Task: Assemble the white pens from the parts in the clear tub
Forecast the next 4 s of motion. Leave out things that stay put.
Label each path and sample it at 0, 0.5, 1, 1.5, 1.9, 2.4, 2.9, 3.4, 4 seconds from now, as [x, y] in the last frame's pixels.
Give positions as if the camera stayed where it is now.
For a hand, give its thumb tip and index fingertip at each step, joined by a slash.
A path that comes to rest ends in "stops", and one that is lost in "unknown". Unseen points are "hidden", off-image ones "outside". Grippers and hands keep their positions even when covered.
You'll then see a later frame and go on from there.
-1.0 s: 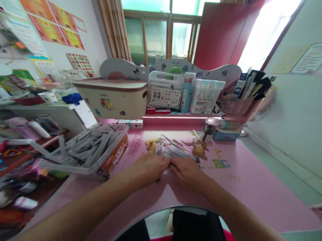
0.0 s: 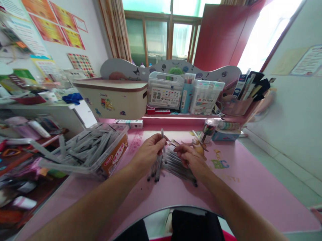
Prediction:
white pen barrel: [163, 139] [158, 142] [158, 145] [157, 145] [157, 145] [157, 145] [156, 144] [144, 141] [161, 164]
thin pen refill: hidden hidden hidden hidden hidden hidden [174, 151] [177, 146] [170, 163]
left hand: [167, 139]/[168, 141] [163, 142]/[162, 142] [165, 144]/[161, 143] [163, 144]/[161, 143] [163, 143]/[160, 143] [165, 144]/[161, 144] [160, 141]/[158, 142] [137, 137]/[140, 136] [161, 149]/[163, 150]
right hand: [179, 154]/[175, 151] [179, 148]/[179, 159] [178, 149]/[178, 158] [178, 151]/[179, 153] [177, 152]/[178, 152] [179, 149]/[180, 156] [181, 156]/[181, 151] [185, 148]/[191, 153] [182, 158]/[180, 152]

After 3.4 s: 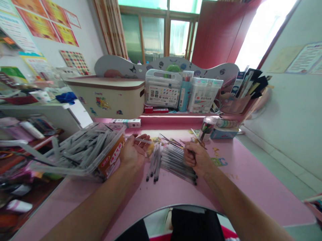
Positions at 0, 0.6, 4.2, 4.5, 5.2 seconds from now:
white pen barrel: [142, 141] [160, 163] [71, 110] [98, 120] hidden
thin pen refill: [176, 145] [169, 163] hidden hidden hidden
left hand: [135, 137]/[137, 135] [160, 148]/[162, 150] [89, 114]/[87, 111] [110, 122]/[108, 121] [111, 124]/[108, 125]
right hand: [184, 147]/[190, 152] [180, 157]/[179, 151] [179, 159]/[171, 151] [178, 160]/[171, 152] [183, 153]/[177, 147]

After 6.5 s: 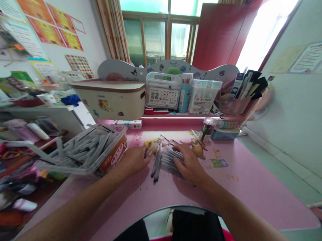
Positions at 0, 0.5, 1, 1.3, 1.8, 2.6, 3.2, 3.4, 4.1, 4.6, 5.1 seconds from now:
white pen barrel: [154, 164] hidden hidden hidden [160, 150] [155, 149] stops
left hand: [151, 155]/[147, 157] [161, 167]/[164, 167] [159, 167]/[164, 166] [157, 167]/[163, 167] [162, 151]/[165, 151] [163, 148]/[162, 147] [163, 149]/[162, 148] [163, 149]/[162, 148] [163, 149]/[162, 148] [164, 150]/[163, 148] [160, 147]/[160, 147]
right hand: [176, 158]/[172, 150] [167, 168]/[167, 165] [168, 165]/[166, 167] [167, 166]/[166, 167] [178, 156]/[174, 143] [174, 151]/[177, 156] [177, 149]/[177, 157] [175, 151]/[177, 155] [176, 150]/[178, 158] [176, 148]/[177, 159] [176, 154]/[179, 156]

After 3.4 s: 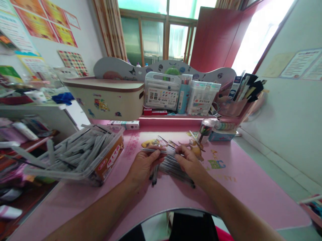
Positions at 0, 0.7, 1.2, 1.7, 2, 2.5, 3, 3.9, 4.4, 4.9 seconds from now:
white pen barrel: [155, 151] [155, 151] [155, 152] [153, 150] [146, 147] [156, 161] [165, 172] [150, 148] [122, 122] [123, 117]
thin pen refill: hidden hidden [169, 156] [169, 155] [175, 144] [162, 160] hidden hidden hidden hidden
left hand: [162, 151]/[161, 149] [162, 151]/[161, 150] [163, 152]/[162, 150] [159, 149]/[159, 149] [139, 143]/[140, 142] [155, 147]/[157, 150] [165, 159]/[168, 155] [159, 150]/[160, 146] [117, 127]/[121, 128] [124, 122]/[124, 124]
right hand: [174, 153]/[176, 157] [175, 151]/[177, 160] [175, 149]/[176, 161] [175, 156]/[178, 158] [185, 146]/[191, 152] [178, 159]/[179, 154] [175, 163]/[167, 156] [181, 163]/[175, 144] [178, 165]/[171, 148] [177, 167]/[169, 150]

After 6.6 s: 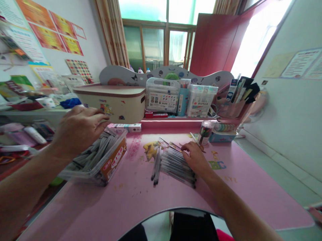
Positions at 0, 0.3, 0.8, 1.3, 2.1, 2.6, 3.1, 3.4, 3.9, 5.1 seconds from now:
white pen barrel: [154, 165] [154, 165] [154, 165] [152, 165] hidden hidden hidden [155, 142] [154, 147] [156, 149]
left hand: [110, 123]/[111, 122] [153, 162]/[154, 163] [154, 162]/[151, 159] [152, 164]/[151, 162] [162, 166]/[168, 163] [162, 167]/[165, 168] [162, 160]/[166, 159] [159, 145]/[161, 146] [161, 147]/[157, 147] [161, 148]/[158, 147]
right hand: [184, 151]/[181, 151] [184, 151]/[180, 150] [184, 151]/[180, 150] [182, 152]/[178, 151] [171, 164]/[165, 158] [170, 166]/[169, 165] [172, 164]/[170, 147] [180, 151]/[175, 151] [175, 154]/[176, 160] [175, 153]/[176, 154]

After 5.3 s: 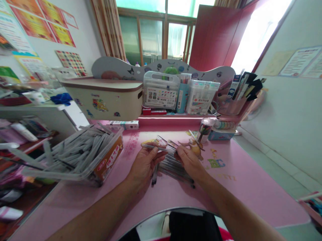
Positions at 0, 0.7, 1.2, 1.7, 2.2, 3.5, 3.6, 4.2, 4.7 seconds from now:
white pen barrel: [153, 147] [153, 146] [141, 146] [157, 165] [165, 169] [83, 129] [73, 124] [78, 135] hidden
thin pen refill: [171, 150] [172, 148] [175, 141] [163, 159] hidden hidden hidden hidden hidden
left hand: [160, 147]/[157, 146] [156, 145]/[154, 144] [135, 140]/[136, 138] [156, 149]/[159, 152] [165, 156]/[169, 153] unknown
right hand: [177, 149]/[176, 156] [179, 153]/[179, 149] [184, 144]/[188, 148] [179, 150]/[176, 150] [168, 160]/[163, 148] [179, 151]/[177, 146] [179, 152]/[176, 146] [179, 153]/[175, 147] [178, 153]/[174, 148]

